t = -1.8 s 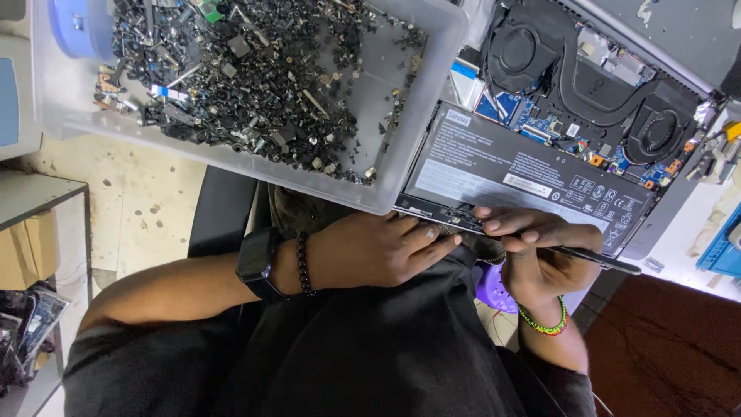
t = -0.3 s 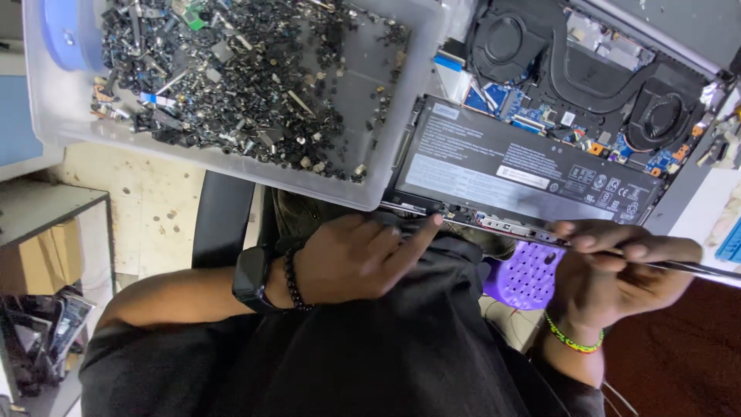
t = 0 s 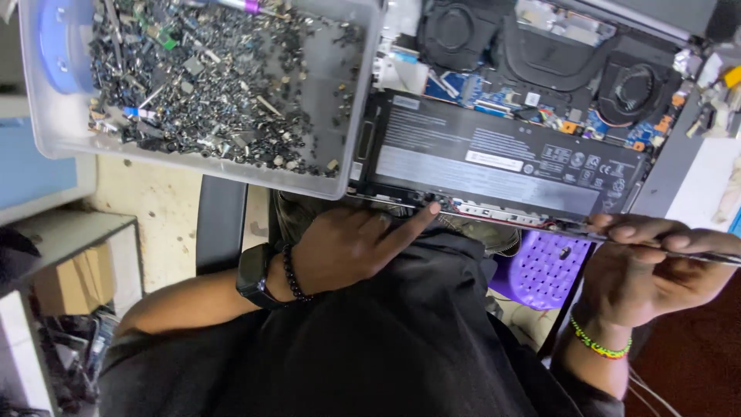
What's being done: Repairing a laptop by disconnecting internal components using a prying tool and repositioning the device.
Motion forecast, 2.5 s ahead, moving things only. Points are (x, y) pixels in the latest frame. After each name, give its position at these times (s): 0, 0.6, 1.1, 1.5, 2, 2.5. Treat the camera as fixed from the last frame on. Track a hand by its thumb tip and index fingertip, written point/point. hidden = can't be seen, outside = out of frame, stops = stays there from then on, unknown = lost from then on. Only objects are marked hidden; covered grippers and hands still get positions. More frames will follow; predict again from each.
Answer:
black metal tweezers (prying tool): (660, 249) outside outside (737, 253) outside outside
left hand: (389, 228)/(433, 210) (465, 252)/(538, 244) (520, 258)/(560, 230) (532, 268)/(567, 233) (483, 270)/(497, 260) (429, 263)/(466, 266)
right hand: (651, 247)/(681, 250) outside (737, 263)/outside (720, 253)/(734, 245) outside (727, 187)/outside

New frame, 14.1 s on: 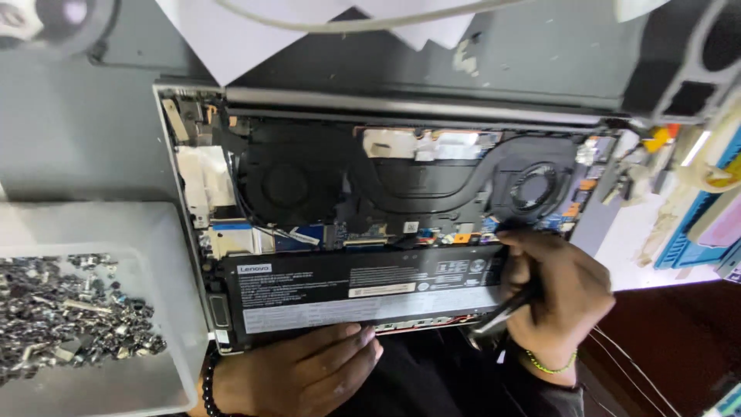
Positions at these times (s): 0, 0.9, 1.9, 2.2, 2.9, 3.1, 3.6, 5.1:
black metal tweezers (prying tool): (509, 307) hidden hidden hidden (616, 161) (636, 163) stops
left hand: (354, 391)/(380, 358) (343, 404)/(372, 346) unknown
right hand: (529, 253)/(504, 239) (349, 182)/(365, 208) outside outside (659, 282)/(672, 260) (652, 287)/(675, 264) (549, 288)/(564, 281) (521, 316)/(542, 282)

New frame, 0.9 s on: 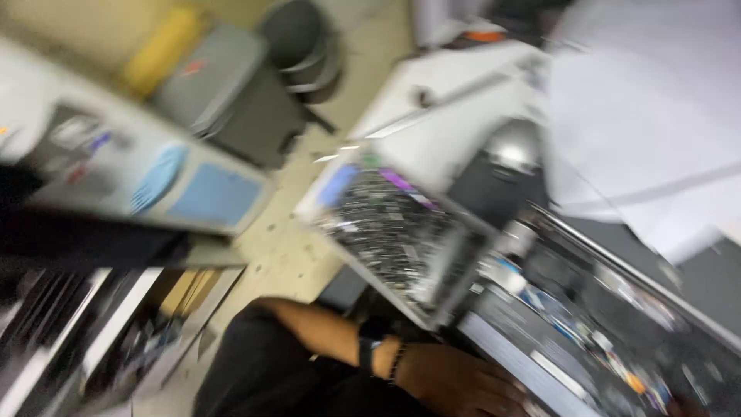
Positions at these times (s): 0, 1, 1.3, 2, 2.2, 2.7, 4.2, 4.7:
open Lenovo laptop with exposed internals: (602, 330) (602, 330) (602, 330) (602, 330) (602, 330) (602, 330) (579, 349) (578, 357)
right hand: (547, 310)/(551, 331) (247, 337)/(225, 315) (345, 325)/(330, 299) outside outside outside outside outside

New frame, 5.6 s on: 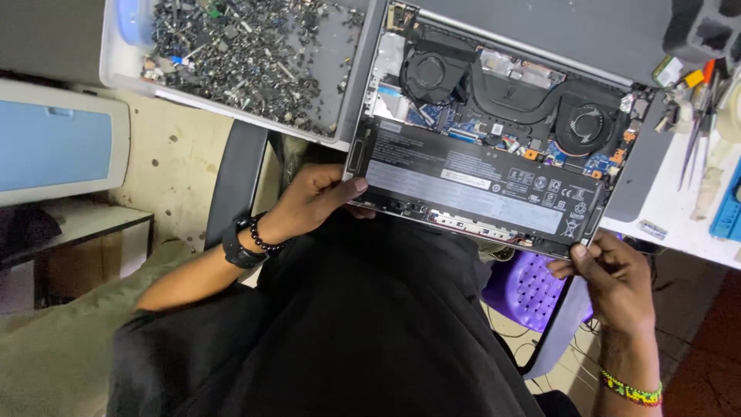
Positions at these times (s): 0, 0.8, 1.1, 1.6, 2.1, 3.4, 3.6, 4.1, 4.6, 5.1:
open Lenovo laptop with exposed internals: (492, 133) (471, 135) (467, 168) (462, 161) (464, 162) (474, 165) (474, 165) stops
left hand: (363, 185)/(333, 201) (345, 165)/(321, 195) (343, 169)/(339, 194) (338, 163)/(356, 174) (335, 164)/(360, 170) (345, 172)/(367, 193) (342, 164)/(364, 184) (348, 165)/(364, 193) (331, 162)/(348, 189) (333, 161)/(350, 189)
right hand: (571, 250)/(583, 265) (564, 238)/(556, 231) (533, 292)/(531, 291) (566, 251)/(552, 257) (575, 248)/(564, 257) (610, 243)/(611, 239) (638, 202)/(650, 190) (632, 173)/(637, 168) (627, 172)/(637, 169) (640, 178)/(638, 180)

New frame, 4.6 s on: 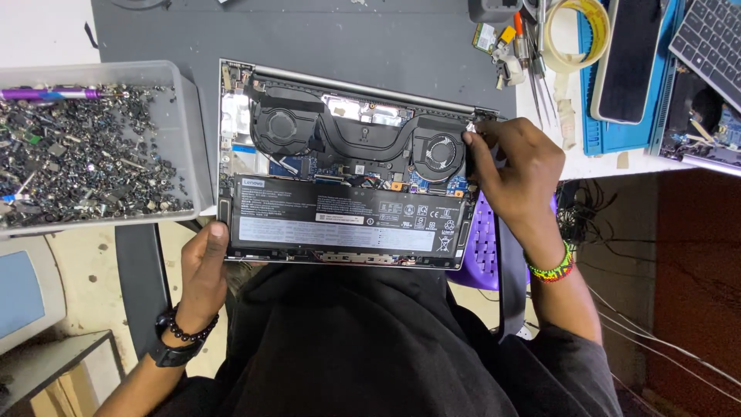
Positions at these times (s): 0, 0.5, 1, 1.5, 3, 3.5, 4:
open Lenovo laptop with exposed internals: (354, 170) (352, 167) (353, 167) (353, 168) (352, 164) (340, 157) (341, 156)
left hand: (216, 223)/(246, 240) (216, 222)/(247, 240) (219, 221)/(249, 239) (214, 225)/(245, 237) (221, 224)/(257, 227) (222, 231)/(211, 260) (221, 229)/(208, 257)
right hand: (468, 132)/(475, 126) (486, 132)/(485, 134) (484, 129)/(487, 131) (469, 143)/(471, 132) (403, 181)/(393, 174) (380, 163)/(378, 161) (361, 176)/(363, 177)

